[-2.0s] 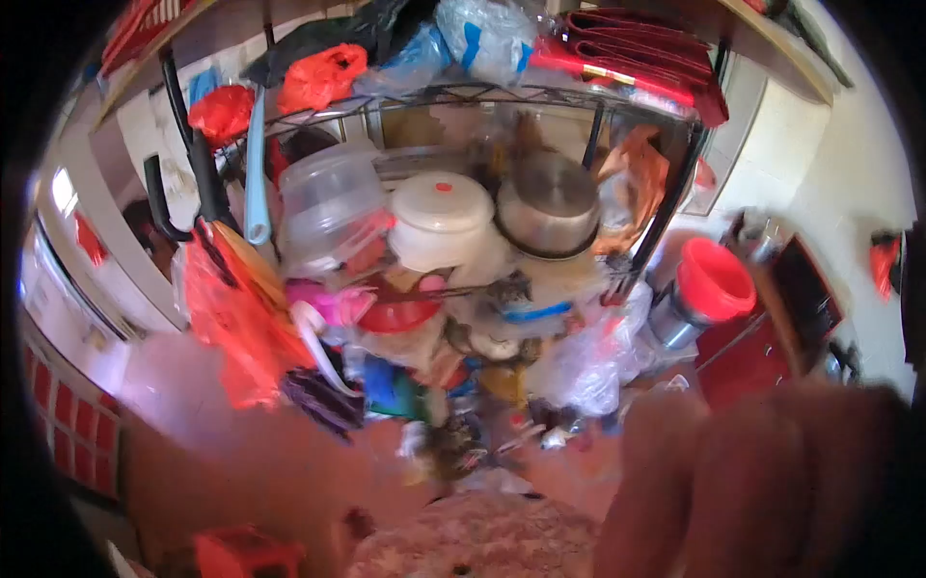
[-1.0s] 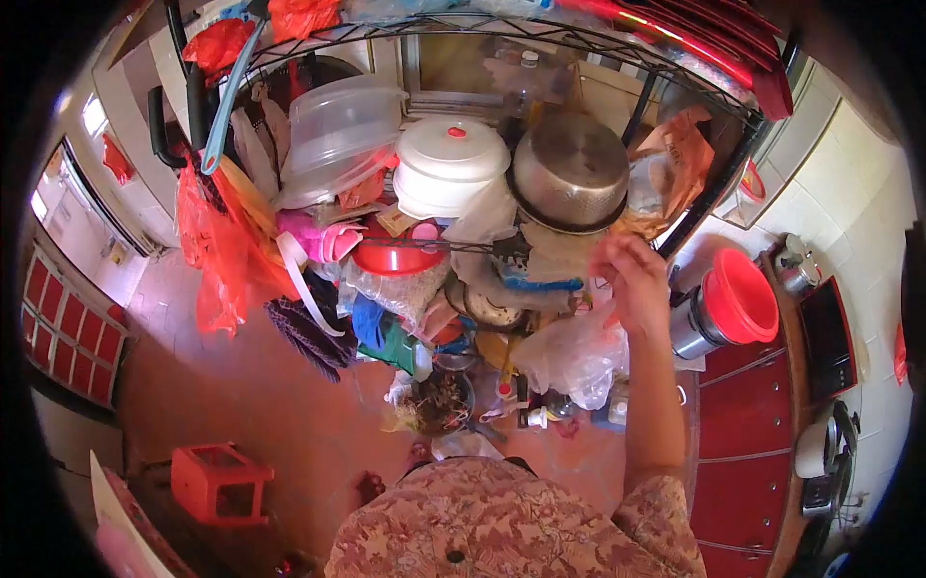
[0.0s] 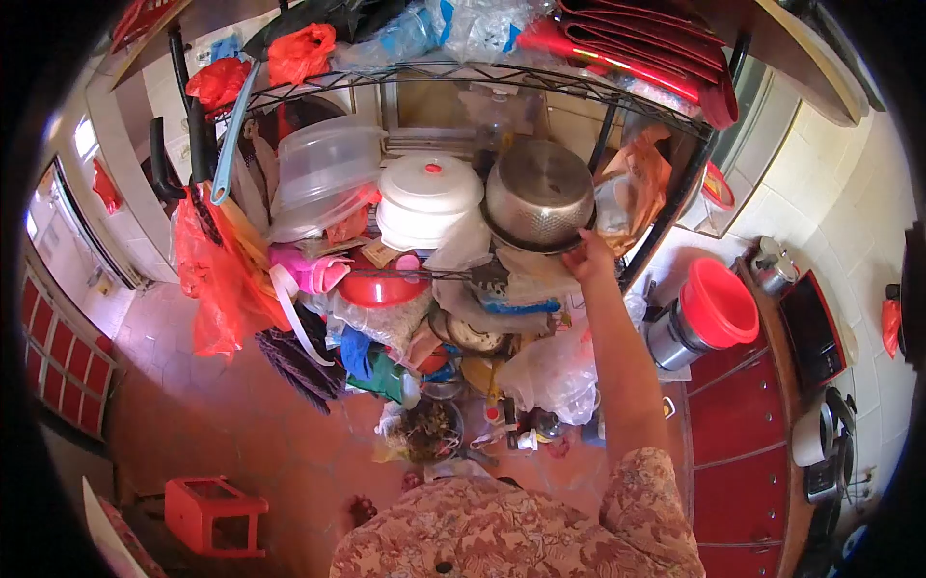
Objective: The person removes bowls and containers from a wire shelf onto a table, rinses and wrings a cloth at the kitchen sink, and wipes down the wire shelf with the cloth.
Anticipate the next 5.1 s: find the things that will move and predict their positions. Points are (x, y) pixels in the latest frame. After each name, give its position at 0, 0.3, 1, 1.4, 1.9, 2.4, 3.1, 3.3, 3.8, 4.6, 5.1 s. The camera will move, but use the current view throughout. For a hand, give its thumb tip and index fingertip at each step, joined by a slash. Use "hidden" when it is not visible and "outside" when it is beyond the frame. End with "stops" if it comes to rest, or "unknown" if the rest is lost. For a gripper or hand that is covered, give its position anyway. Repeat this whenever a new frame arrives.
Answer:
perforated steel colander bowl: (538, 195) (537, 187) (568, 177) (496, 248) (389, 414) (323, 451) (330, 456) (335, 455) (332, 454) (404, 461) (393, 433)
translucent rectangular plastic container: hidden hidden hidden hidden (537, 207) (537, 207) (528, 200) (524, 190) (537, 167) (391, 396) (405, 416)
left hand: (353, 496)/(359, 499) (353, 496)/(359, 501) (356, 494)/(363, 499) (353, 448)/(369, 454) (331, 457)/(345, 433) (313, 506)/(314, 481) (321, 508)/(328, 485) (325, 506)/(335, 484) (324, 505)/(334, 484) (371, 460)/(362, 440) (370, 479)/(379, 457)
right hand: (581, 228)/(583, 233) (584, 212)/(576, 211) (629, 208)/(615, 195) (569, 292)/(570, 283) (463, 482)/(455, 470) (575, 211)/(578, 224) (558, 194)/(566, 209) (556, 182)/(558, 194) (568, 165)/(561, 163) (467, 443)/(457, 432) (465, 409)/(456, 384)

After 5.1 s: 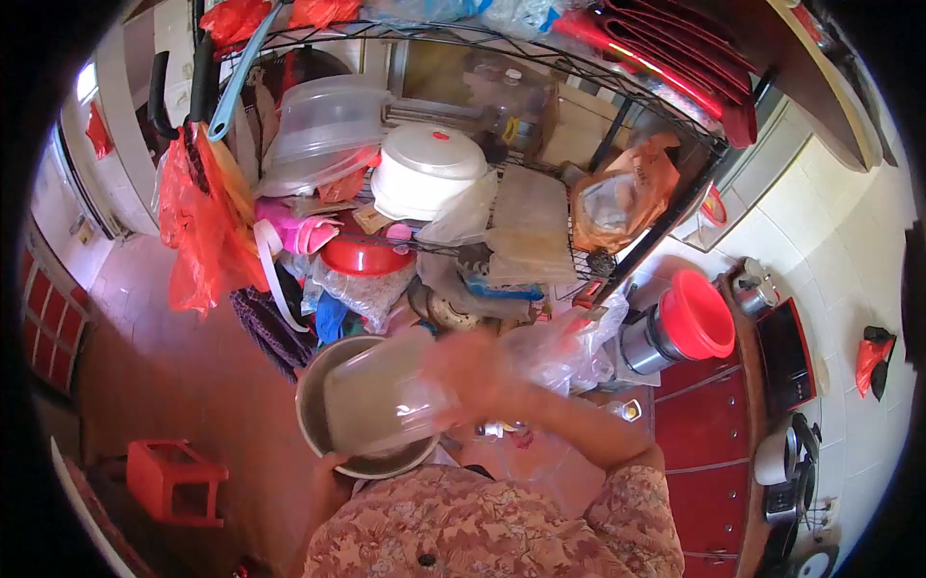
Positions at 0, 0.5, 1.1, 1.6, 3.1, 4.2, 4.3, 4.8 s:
perforated steel colander bowl: (368, 409) (311, 439) (336, 424) (347, 409) (266, 463) (274, 450) (273, 453) (269, 445)
translucent rectangular plastic container: (388, 393) (325, 413) (352, 403) (365, 389) (274, 441) (282, 428) (281, 430) (277, 424)
translucent rectangular plastic lid: (531, 207) (525, 201) (528, 192) (476, 216) (266, 430) (279, 418) stops
bundle of clear plastic bags: (464, 215) (464, 215) (464, 215) hidden (515, 213) (524, 209) stops
left hand: (341, 456)/(350, 433) (307, 485)/(315, 463) (324, 472)/(334, 448) (335, 454)/(323, 429) (271, 509)/(271, 488) (274, 497)/(279, 474) (274, 499)/(279, 477) (270, 493)/(275, 473)
right hand: (450, 390)/(443, 362) (553, 210)/(562, 212) (554, 191)/(554, 193) (544, 274)/(534, 260) (540, 244)/(527, 237) (486, 179)/(481, 196) (485, 179)/(483, 197) (493, 174)/(491, 197)

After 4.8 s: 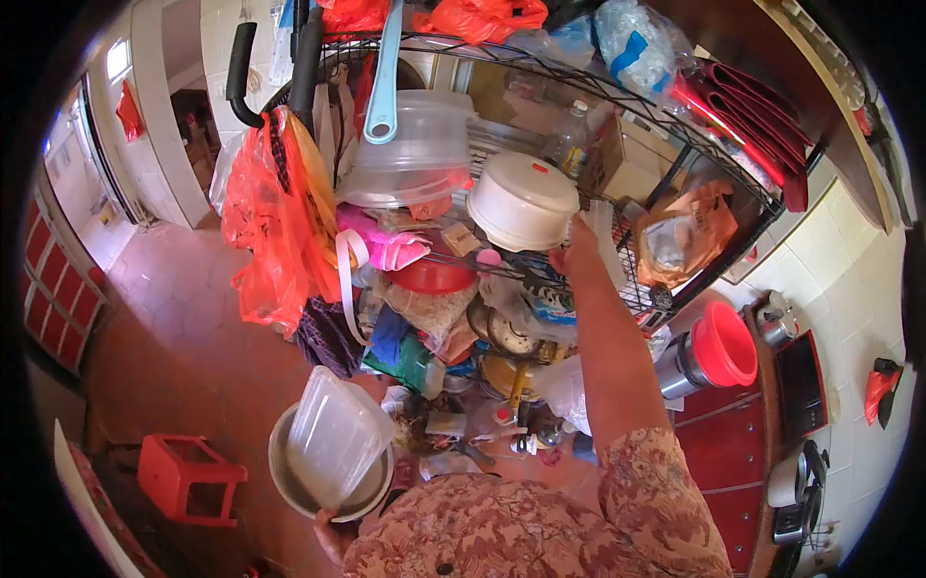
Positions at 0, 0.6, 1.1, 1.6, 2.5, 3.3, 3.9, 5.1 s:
perforated steel colander bowl: (330, 461) (329, 458) (333, 443) (379, 409) (438, 538) outside hidden hidden
translucent rectangular plastic container: (339, 439) (339, 434) (346, 419) (399, 389) hidden hidden hidden hidden
translucent rectangular plastic lid: (337, 431) (338, 427) (344, 413) (394, 381) hidden hidden hidden hidden
white lidded pot with red knob: (524, 201) (522, 186) (536, 189) (546, 223) (441, 484) outside hidden hidden
left hand: (331, 510)/(333, 489) (326, 506)/(336, 484) (326, 490)/(328, 469) (361, 450)/(338, 428) (435, 536)/(385, 518) outside unknown
right hand: (578, 210)/(570, 230) (566, 212)/(552, 208) (547, 231)/(563, 214) (581, 257)/(583, 238) (505, 427)/(486, 430) outside unknown

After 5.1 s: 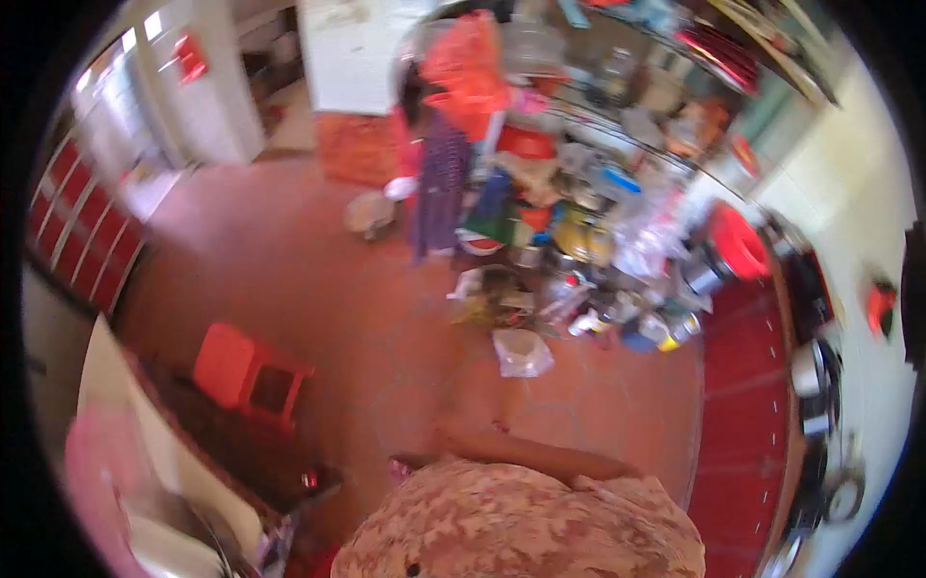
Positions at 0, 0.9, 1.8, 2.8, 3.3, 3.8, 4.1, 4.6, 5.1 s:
bundle of clear plastic bags: (652, 127) (652, 127) (652, 127) (651, 123) (629, 159) (544, 294) (525, 353) (533, 353) (539, 367)

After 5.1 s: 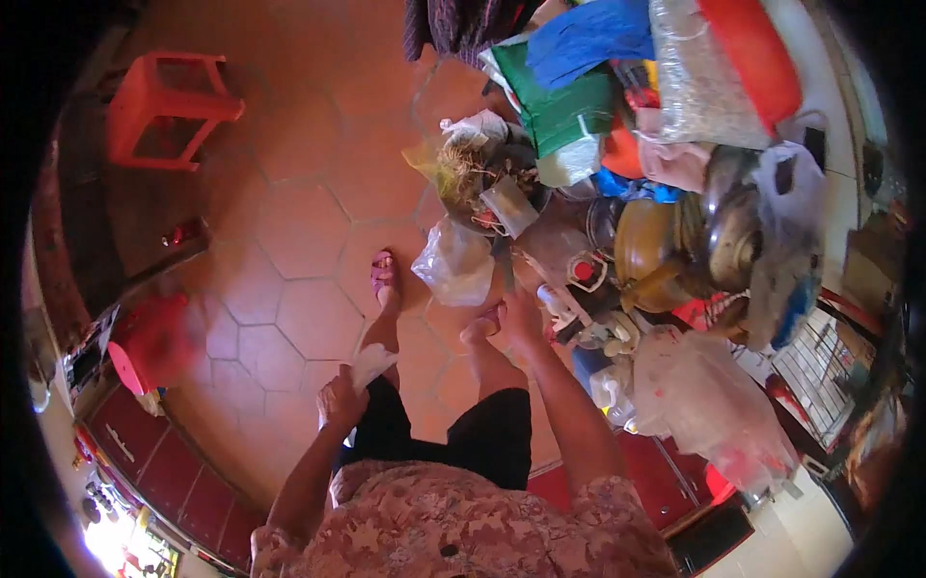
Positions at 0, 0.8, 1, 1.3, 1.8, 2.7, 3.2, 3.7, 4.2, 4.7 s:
bundle of clear plastic bags: (362, 373) (358, 365) (356, 371) (361, 339) (272, 400) (135, 417) (158, 473) (223, 552) (227, 567) (203, 548)
yellow-stained zip bag: (509, 205) (510, 199) (511, 212) (487, 272) (359, 431) (260, 427) (240, 452) (283, 491) (267, 501) (196, 503)
left hand: (365, 393)/(347, 371) (373, 373)/(364, 349) (374, 377)/(365, 352) (367, 356)/(355, 346) (329, 408)/(369, 380) (197, 437)/(233, 396) (173, 466)/(190, 416) (239, 555)/(233, 507) (241, 564)/(223, 537) (202, 546)/(197, 526)
right hand: (501, 308)/(505, 299) (509, 230)/(514, 219) (512, 235)/(515, 229) (513, 307)/(515, 298) (382, 514)/(361, 508) (225, 509)/(211, 463) (199, 511)/(187, 481) (261, 543)/(250, 522) (239, 531)/(236, 520) (182, 528)/(183, 523)

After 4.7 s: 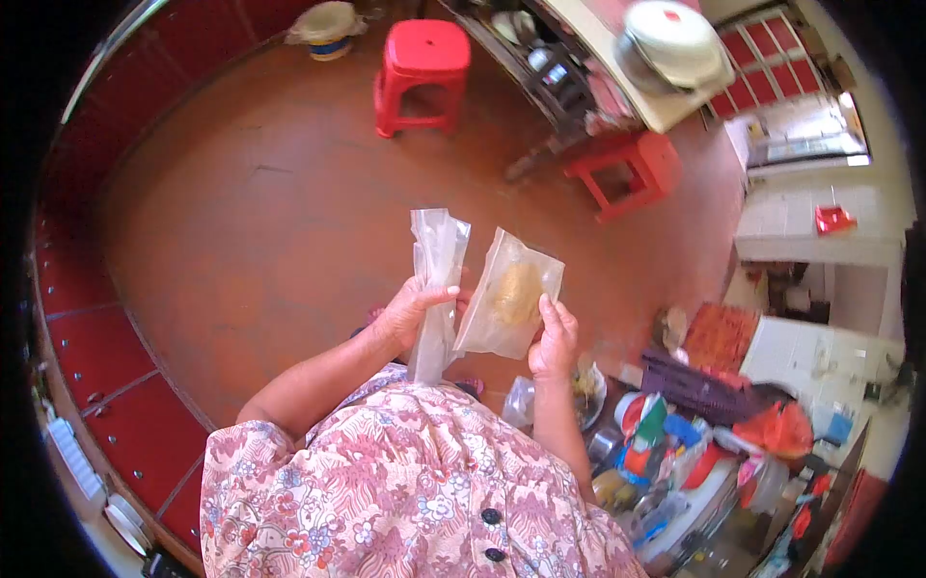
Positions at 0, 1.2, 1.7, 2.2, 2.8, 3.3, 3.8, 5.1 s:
bundle of clear plastic bags: (437, 286) (242, 85) (203, 52) (199, 27) (216, 6) outside outside hidden
yellow-stained zip bag: (509, 295) (337, 22) outside outside hidden hidden hidden hidden
left hand: (458, 296)/(465, 275) (242, 71)/(249, 79) (190, 55)/(201, 50) (184, 34)/(194, 29) (203, 10)/(212, 10) outside (214, 17)/(223, 17) (292, 145)/(296, 147)
right hand: (547, 300)/(539, 293) (353, 17)/(356, 21) outside outside outside outside outside (271, 43)/(272, 44)

